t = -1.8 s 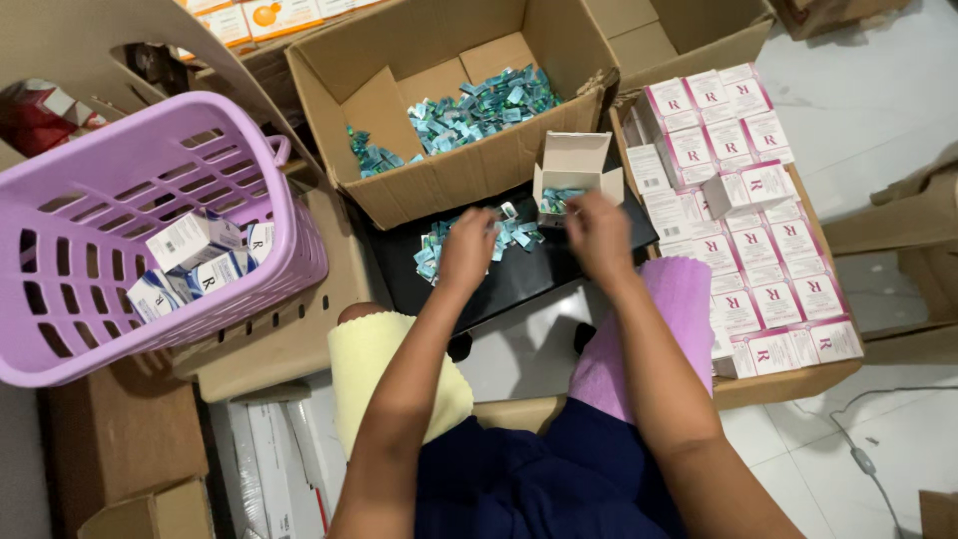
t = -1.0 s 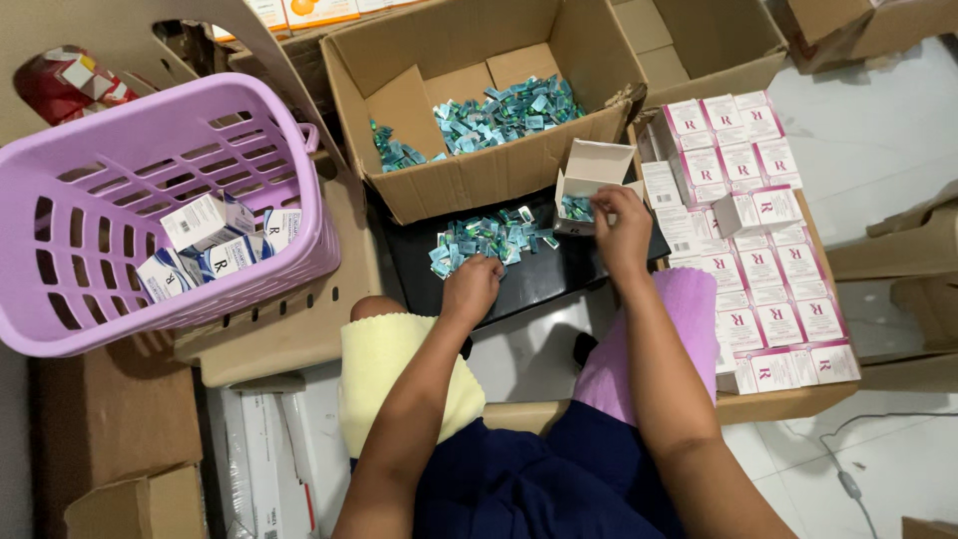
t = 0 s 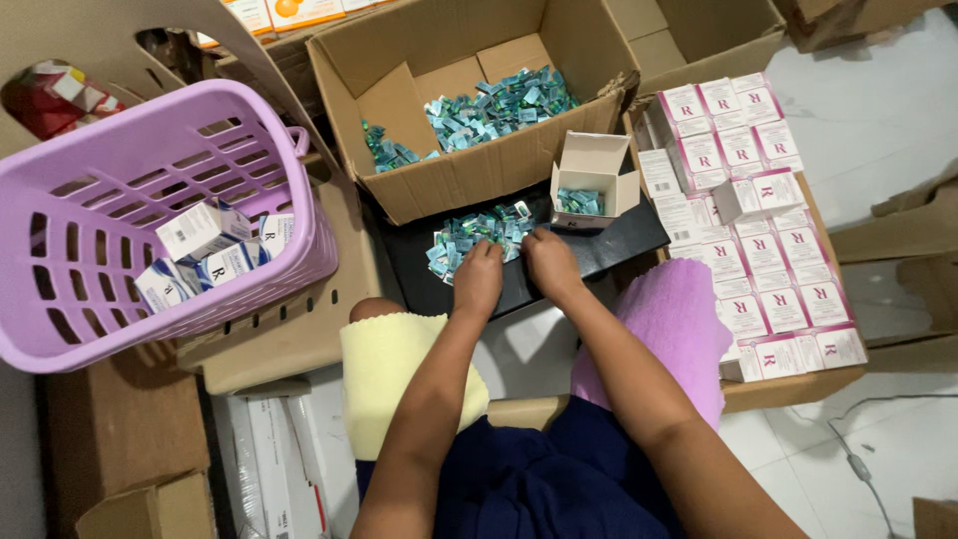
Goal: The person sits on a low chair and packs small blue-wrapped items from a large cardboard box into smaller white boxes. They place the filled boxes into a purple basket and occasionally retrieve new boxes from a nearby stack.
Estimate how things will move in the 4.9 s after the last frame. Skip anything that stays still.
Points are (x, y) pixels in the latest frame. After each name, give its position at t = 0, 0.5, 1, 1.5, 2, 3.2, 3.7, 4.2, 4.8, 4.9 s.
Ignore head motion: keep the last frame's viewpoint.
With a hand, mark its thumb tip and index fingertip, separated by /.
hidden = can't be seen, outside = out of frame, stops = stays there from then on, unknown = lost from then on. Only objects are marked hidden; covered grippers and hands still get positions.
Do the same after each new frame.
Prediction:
left hand: (502, 256)/(500, 254) (506, 260)/(501, 254) (560, 197)/(561, 179) (469, 261)/(465, 254) (504, 261)/(502, 259) (502, 273)/(499, 267) (553, 211)/(550, 204) (464, 270)/(461, 260) (460, 273)/(450, 265) (454, 265)/(450, 260)
right hand: (530, 251)/(525, 247) (597, 205)/(595, 196) (602, 196)/(603, 190) (509, 290)/(508, 281) (602, 201)/(606, 185) (536, 251)/(533, 240) (627, 192)/(629, 183) (542, 251)/(535, 236) (590, 204)/(590, 186) (589, 207)/(591, 186)

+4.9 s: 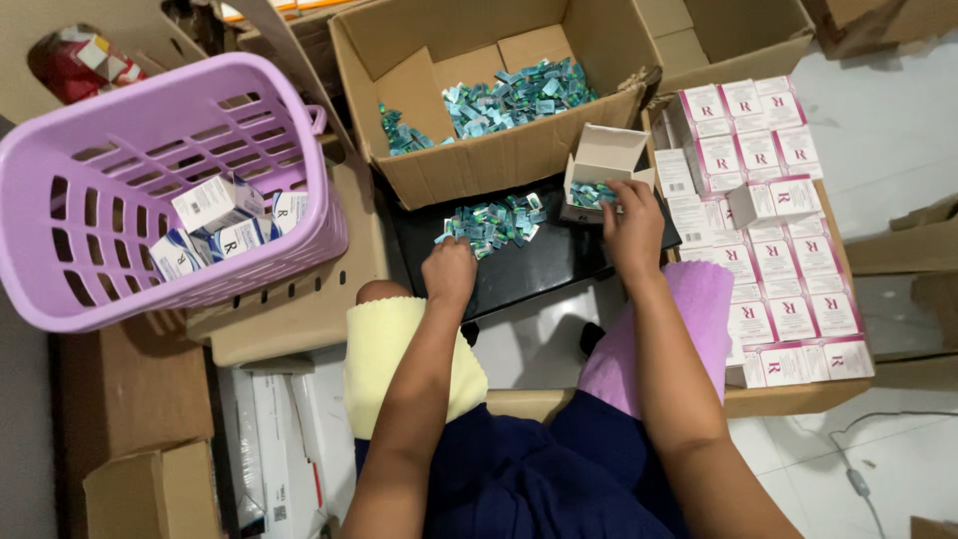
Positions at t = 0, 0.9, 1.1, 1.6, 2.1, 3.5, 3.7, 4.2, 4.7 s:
left hand: (466, 255)/(462, 251) (462, 265)/(458, 258) (452, 267)/(455, 266) (501, 267)/(493, 261) (554, 189)/(548, 172) (498, 252)/(493, 245) (548, 209)/(545, 200) (510, 259)/(502, 249) (499, 263)/(494, 259)
right hand: (605, 201)/(608, 180) (539, 236)/(538, 228) (516, 248)/(516, 238) (595, 201)/(593, 185) (619, 188)/(622, 169) (594, 189)/(598, 175) (605, 186)/(611, 171) (536, 232)/(530, 221) (523, 250)/(523, 245)

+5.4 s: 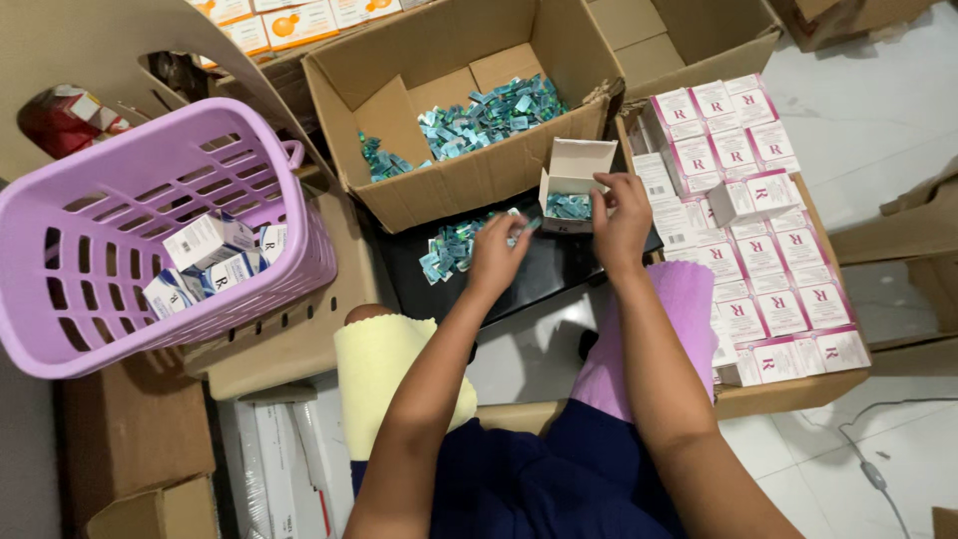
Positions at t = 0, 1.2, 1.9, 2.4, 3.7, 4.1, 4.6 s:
left hand: (529, 231)/(522, 222) (489, 272)/(492, 270) (521, 210)/(525, 202) (470, 278)/(466, 271) (454, 272)/(453, 265) (463, 272)/(461, 271) (519, 247)/(511, 242)
right hand: (593, 194)/(595, 179) (572, 210)/(572, 199) (574, 209)/(574, 198) (484, 282)/(481, 268) (516, 257)/(510, 240) (518, 256)/(518, 256) (588, 196)/(588, 189)

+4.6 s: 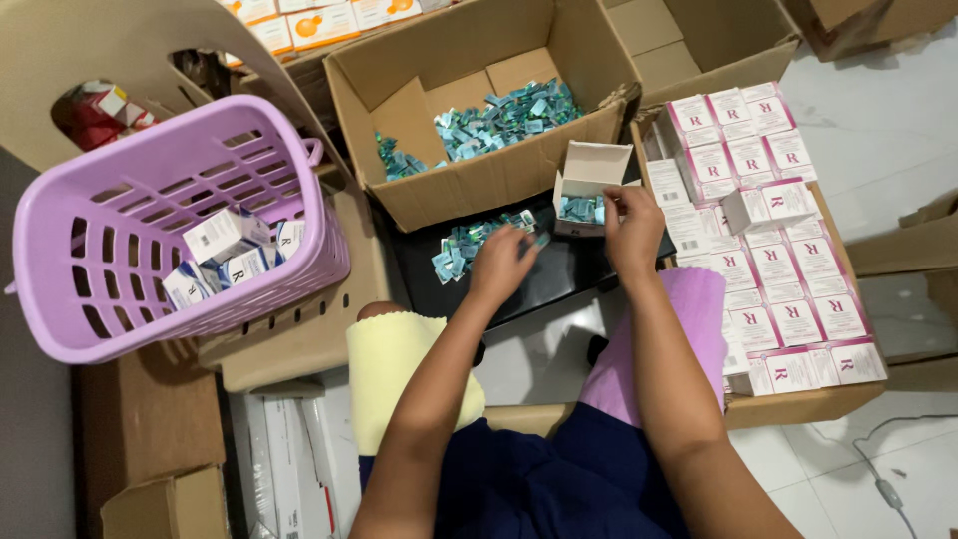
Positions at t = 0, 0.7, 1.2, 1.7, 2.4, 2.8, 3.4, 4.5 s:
left hand: (536, 249)/(528, 245) (442, 268)/(438, 257) (461, 268)/(458, 262) (505, 245)/(500, 234) (513, 263)/(517, 253) (488, 283)/(490, 284) (526, 265)/(520, 263) (465, 273)/(467, 265)
right hand: (607, 202)/(607, 195) (515, 260)/(506, 245) (495, 260)/(492, 254) (612, 196)/(615, 188) (551, 232)/(545, 223) (526, 262)/(522, 255) (597, 209)/(599, 197) (492, 277)/(492, 271)

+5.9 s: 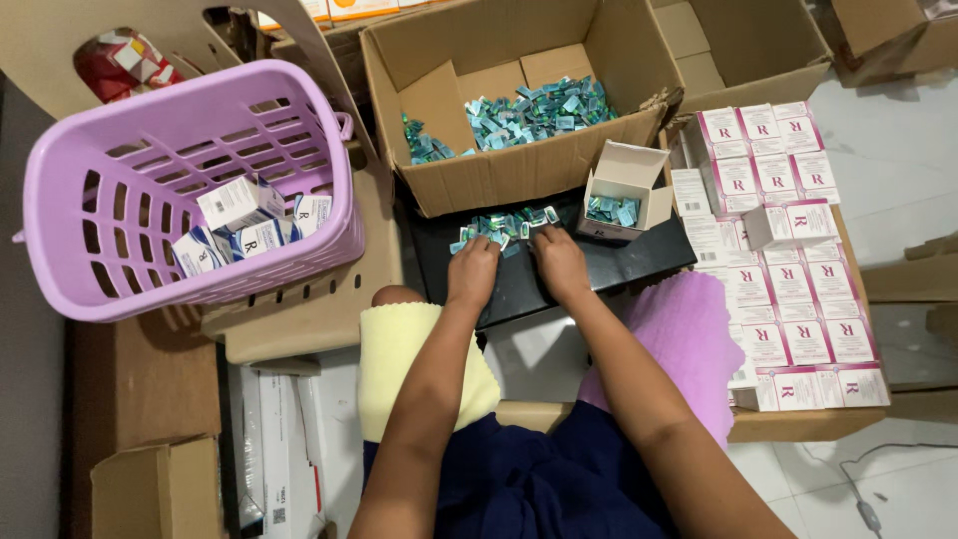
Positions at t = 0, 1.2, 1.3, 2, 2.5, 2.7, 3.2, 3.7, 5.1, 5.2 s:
small bunch of blue-wrapped packets: (503, 231) (503, 231) (503, 231) (503, 231) (503, 231) (503, 231) (483, 233) (488, 234) (500, 236) (500, 236)
left hand: (491, 255)/(494, 252) (510, 261)/(509, 259) (509, 263)/(511, 261) (507, 271)/(512, 265) (592, 211)/(598, 188) (536, 228)/(538, 208) (501, 288)/(443, 229) (514, 262)/(472, 213) (505, 262)/(506, 262) (512, 249)/(511, 247)
right hand: (536, 248)/(536, 243) (533, 248)/(528, 227) (525, 253)/(523, 235) (603, 210)/(606, 200) (646, 192)/(648, 184) (642, 193)/(643, 187) (506, 254)/(527, 213) (510, 228)/(518, 208) (613, 191)/(614, 186) (610, 198)/(615, 191)

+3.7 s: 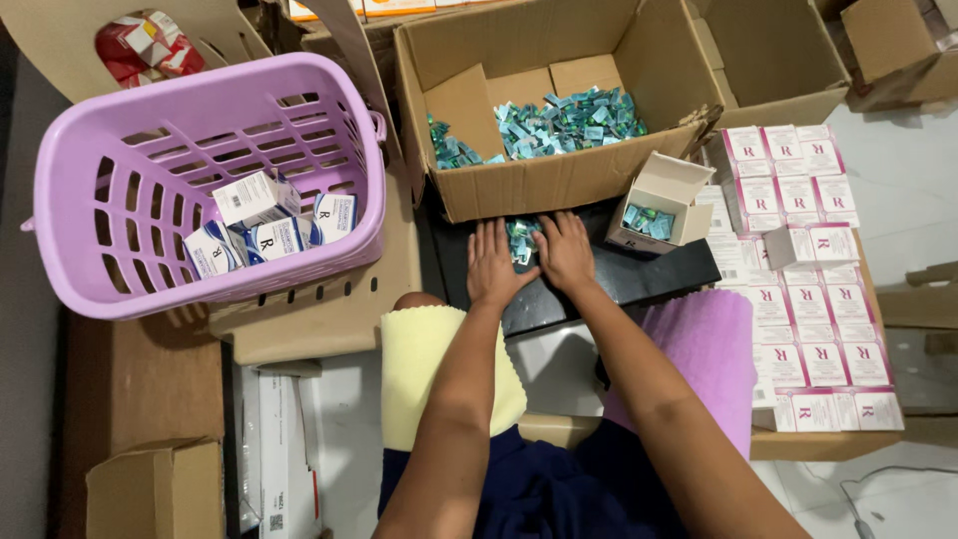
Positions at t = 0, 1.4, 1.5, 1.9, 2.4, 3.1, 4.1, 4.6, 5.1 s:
small open white box: (659, 208) (649, 203) (652, 200) (649, 219) (642, 228) (639, 222) (650, 225) (647, 232) (639, 226)
small bunch of blue-wrapped packets: (522, 243) (545, 250) stops
left hand: (536, 269)/(497, 217) (532, 271)/(532, 270) (541, 258)/(540, 255) (622, 221)/(619, 211) (506, 268)/(507, 259) (532, 258)/(526, 250) (531, 286)/(529, 281) (626, 241)/(626, 224) (506, 288)/(490, 268)
right hand: (536, 235)/(544, 215) (653, 206)/(655, 201) (648, 212)/(654, 206) (643, 233)/(645, 226) (560, 269)/(558, 264) (625, 235)/(630, 226) (571, 265)/(569, 258) (671, 227)/(674, 220) (549, 265)/(549, 255)

